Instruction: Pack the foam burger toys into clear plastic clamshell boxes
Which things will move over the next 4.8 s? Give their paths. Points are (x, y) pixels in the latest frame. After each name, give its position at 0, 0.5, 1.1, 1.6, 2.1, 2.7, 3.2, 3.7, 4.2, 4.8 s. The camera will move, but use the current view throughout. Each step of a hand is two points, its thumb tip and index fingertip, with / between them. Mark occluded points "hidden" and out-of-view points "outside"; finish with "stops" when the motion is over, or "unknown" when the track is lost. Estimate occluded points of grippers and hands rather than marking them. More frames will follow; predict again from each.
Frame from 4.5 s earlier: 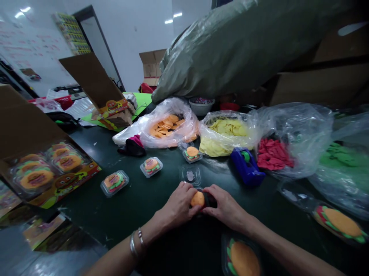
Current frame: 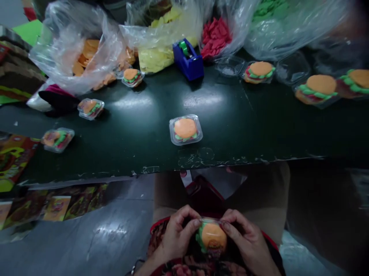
foam burger in clear clamshell box: (212, 237) (199, 224) (192, 212) (206, 198) (215, 208) (205, 203) (207, 209) (213, 207) (149, 119) (154, 109)
left hand: (200, 219)/(198, 225) (199, 225)/(202, 212) (187, 208)/(191, 195) (190, 197)/(189, 198) (199, 206)/(196, 207) (197, 191)/(202, 191) (193, 204)/(199, 197) (211, 222)/(208, 194) (121, 97)/(132, 97) (135, 95)/(140, 96)
right hand: (223, 223)/(224, 230) (198, 206)/(204, 208) (204, 205)/(213, 220) (221, 201)/(226, 214) (230, 205)/(233, 216) (221, 197)/(226, 206) (227, 207)/(233, 221) (235, 198)/(233, 199) (250, 111)/(242, 112) (183, 55)/(186, 59)

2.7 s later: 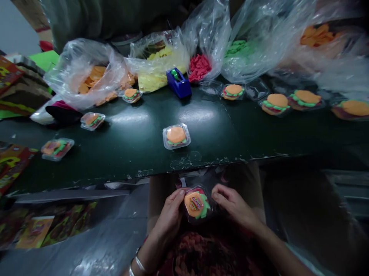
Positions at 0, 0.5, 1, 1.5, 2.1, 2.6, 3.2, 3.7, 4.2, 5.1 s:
foam burger in clear clamshell box: (197, 205) (199, 210) (203, 207) (146, 128) (151, 120) (152, 120) (150, 120) (156, 127) (174, 145) (76, 138)
left hand: (188, 191)/(193, 192) (184, 202)/(191, 197) (198, 213)/(197, 192) (125, 108)/(134, 110) (135, 108)/(140, 110) (136, 110)/(140, 112) (136, 111)/(138, 108) (134, 115)/(143, 108) (144, 134)/(162, 126) (67, 118)/(65, 120)
right hand: (210, 195)/(215, 204) (215, 204)/(222, 219) (221, 194)/(220, 196) (224, 119)/(219, 121) (175, 79)/(178, 82) unknown

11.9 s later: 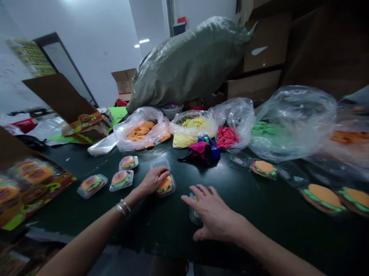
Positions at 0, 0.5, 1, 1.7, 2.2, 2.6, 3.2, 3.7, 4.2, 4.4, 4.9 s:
foam burger in clear clamshell box: (196, 209) (247, 205) (293, 214) stops
foam burger in clear clamshell box: (165, 184) (180, 211) (212, 220) (215, 223) (214, 223) (218, 216) (224, 217) (221, 218) (219, 215) (218, 215) (220, 221)
left hand: (168, 172)/(169, 173) (189, 197)/(189, 192) (196, 193)/(201, 192) (209, 225)/(218, 210) (204, 182)/(203, 178) (208, 204)/(221, 193) (220, 229)/(228, 219) (219, 224)/(225, 210) (213, 233)/(209, 196) (208, 201)/(209, 197) (216, 204)/(216, 205)
right hand: (198, 241)/(181, 198) (251, 221)/(236, 192) (235, 250)/(228, 219) (218, 245)/(214, 211) (222, 245)/(223, 202) (220, 235)/(229, 201) (229, 237)/(217, 203) (234, 230)/(217, 211) (230, 232)/(221, 211) (229, 233)/(217, 197) (230, 236)/(221, 202)

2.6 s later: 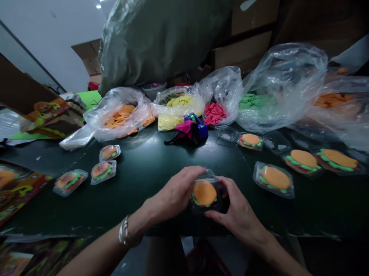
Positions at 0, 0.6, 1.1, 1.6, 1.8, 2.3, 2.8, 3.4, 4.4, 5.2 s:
foam burger in clear clamshell box: (205, 194) (211, 194) (208, 195) (207, 193) (206, 192) (207, 197) (214, 220) outside outside outside
left hand: (193, 185)/(206, 172) (206, 206)/(214, 195) (206, 201)/(211, 188) (200, 210)/(195, 176) (194, 181)/(197, 176) (203, 183)/(202, 184) (196, 202)/(197, 204) outside outside outside
right hand: (208, 210)/(216, 177) (216, 210)/(204, 182) (220, 203)/(204, 189) (218, 205)/(208, 188) (216, 207)/(204, 176) (217, 208)/(208, 180) (230, 213)/(225, 207) outside outside outside

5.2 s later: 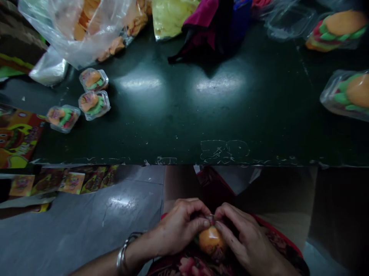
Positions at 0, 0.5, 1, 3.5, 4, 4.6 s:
foam burger in clear clamshell box: (211, 239) (200, 227) (211, 215) hidden hidden (188, 122)
pink and black cloth pouch: (206, 27) (206, 27) (206, 27) (154, 21) (152, 36) (152, 36)
left hand: (211, 222)/(214, 226) (195, 210)/(192, 210) (196, 205)/(194, 204) unknown
right hand: (219, 221)/(218, 229) (208, 208)/(212, 213) (221, 204)/(233, 219) (137, 38)/(137, 30) (211, 31)/outside outside

